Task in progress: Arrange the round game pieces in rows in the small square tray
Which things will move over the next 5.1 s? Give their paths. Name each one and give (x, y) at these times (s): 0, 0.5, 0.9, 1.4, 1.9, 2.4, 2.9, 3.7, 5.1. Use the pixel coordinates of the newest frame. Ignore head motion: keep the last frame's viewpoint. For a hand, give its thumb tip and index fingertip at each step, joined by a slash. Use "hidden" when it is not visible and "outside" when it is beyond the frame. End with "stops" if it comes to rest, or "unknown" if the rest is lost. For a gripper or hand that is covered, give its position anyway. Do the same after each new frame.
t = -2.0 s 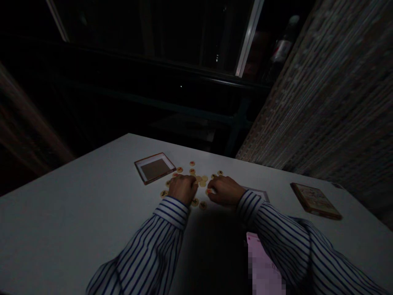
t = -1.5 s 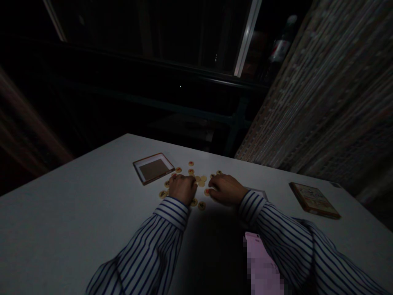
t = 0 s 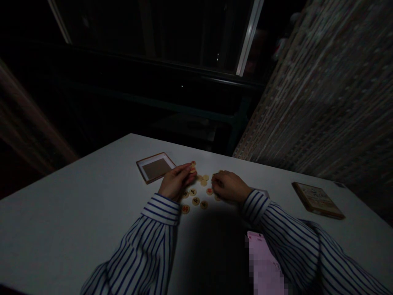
round wooden game piece with red character: (193, 171) (193, 169) (195, 170) (201, 171) (209, 178) (221, 182) (241, 183) (252, 195) (255, 196)
left hand: (191, 169)/(192, 165) (192, 170)/(194, 165) (194, 171)/(194, 166) (199, 173)/(200, 167) (209, 179)/(210, 173) (220, 184)/(219, 177) (243, 182)/(241, 179) (254, 194)/(250, 188) (257, 196)/(251, 192)
right hand: (214, 185)/(213, 183) (216, 183)/(213, 180) (217, 177)/(213, 176) (225, 172)/(221, 172) (242, 177)/(236, 175) (252, 186)/(244, 186) (260, 185)/(252, 185) (267, 190)/(259, 190) (261, 196)/(251, 192)

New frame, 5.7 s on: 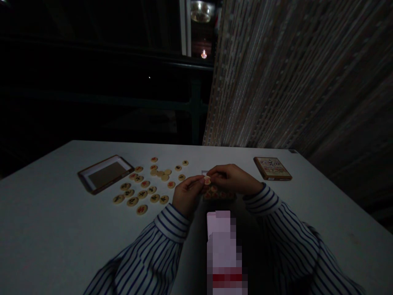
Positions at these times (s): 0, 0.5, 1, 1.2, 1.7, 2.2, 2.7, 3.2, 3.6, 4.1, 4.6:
round wooden game piece with red character: (207, 180) (207, 179) (205, 180) (206, 180) (206, 179) (207, 179) (219, 176) (220, 179) (221, 183) stops
left hand: (207, 180)/(206, 178) (207, 180)/(205, 177) (208, 181)/(204, 178) (207, 181)/(204, 179) (205, 179)/(205, 177) (205, 179)/(204, 177) (203, 181)/(204, 181) (204, 184)/(204, 182) (204, 186)/(205, 184) (203, 187)/(205, 185) (202, 188)/(204, 186)
right hand: (212, 181)/(206, 177) (212, 179)/(206, 175) (210, 184)/(203, 179) (209, 183)/(203, 179) (208, 182)/(203, 177) (209, 184)/(204, 176) (221, 178)/(216, 174) (223, 181)/(219, 179) (222, 185)/(220, 184) (223, 186)/(222, 186) (223, 187)/(223, 187)

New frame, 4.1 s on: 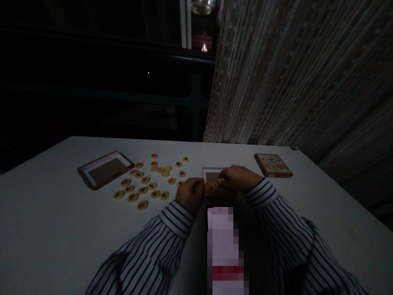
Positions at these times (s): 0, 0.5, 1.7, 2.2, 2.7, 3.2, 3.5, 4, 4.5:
right hand: (223, 183)/(222, 182) (224, 183)/(224, 183) (226, 187)/(223, 185) (226, 187)/(221, 184) (226, 186)/(222, 185) (227, 186)/(222, 185) (227, 186)/(222, 184) (227, 185)/(222, 181) (226, 172)/(222, 170)

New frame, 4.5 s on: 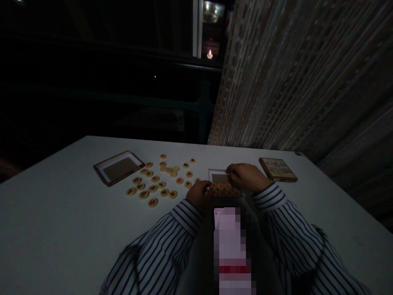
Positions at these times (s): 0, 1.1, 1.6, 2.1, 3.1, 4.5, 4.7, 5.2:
round wooden game piece with red character: (155, 179) (155, 179) (155, 179) (155, 179) (155, 179) (151, 177) (150, 176) (145, 172)
left hand: (211, 188)/(212, 184) (213, 192)/(214, 186) (208, 186)/(210, 183) (166, 170)/(168, 168) (148, 184)/(151, 178) (149, 179)/(153, 176) (149, 178)/(152, 173) (148, 175)/(149, 168)
right hand: (232, 174)/(229, 171) (239, 190)/(237, 183) (241, 189)/(237, 183) (222, 178)/(218, 176) (160, 178)/(157, 179) (151, 176)/(150, 177) (152, 176)/(149, 175) (149, 171)/(148, 170)

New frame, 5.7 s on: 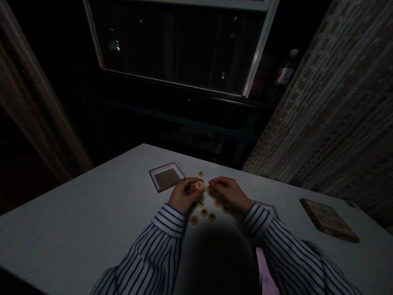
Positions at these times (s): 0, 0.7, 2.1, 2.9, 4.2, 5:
round wooden game piece with red character: (199, 185) (208, 187) (246, 202) (261, 202) (275, 217) (285, 212)
left hand: (205, 190)/(201, 182) (214, 192)/(210, 181) (255, 209)/(246, 198) (270, 208)/(262, 196) (275, 216)/(271, 212) (256, 210)/(252, 206)
right hand: (212, 185)/(208, 184) (234, 189)/(226, 183) (277, 220)/(270, 217) (283, 220)/(276, 217) (276, 223)/(270, 212) (287, 219)/(282, 208)

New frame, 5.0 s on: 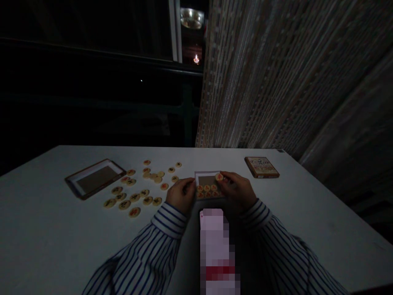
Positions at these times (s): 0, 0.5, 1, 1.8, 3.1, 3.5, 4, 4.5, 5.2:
round wooden game piece with red character: (219, 177) (222, 178) (221, 183) (221, 185) stops
left hand: (195, 184)/(195, 181) (197, 191)/(197, 186) stops
right hand: (220, 182)/(218, 174) (223, 182)/(222, 176) (222, 186)/(221, 182) (221, 187)/(221, 183) (222, 187)/(220, 185) (222, 187)/(220, 185) (222, 187)/(220, 184) (223, 187)/(220, 184) (226, 183)/(223, 177)

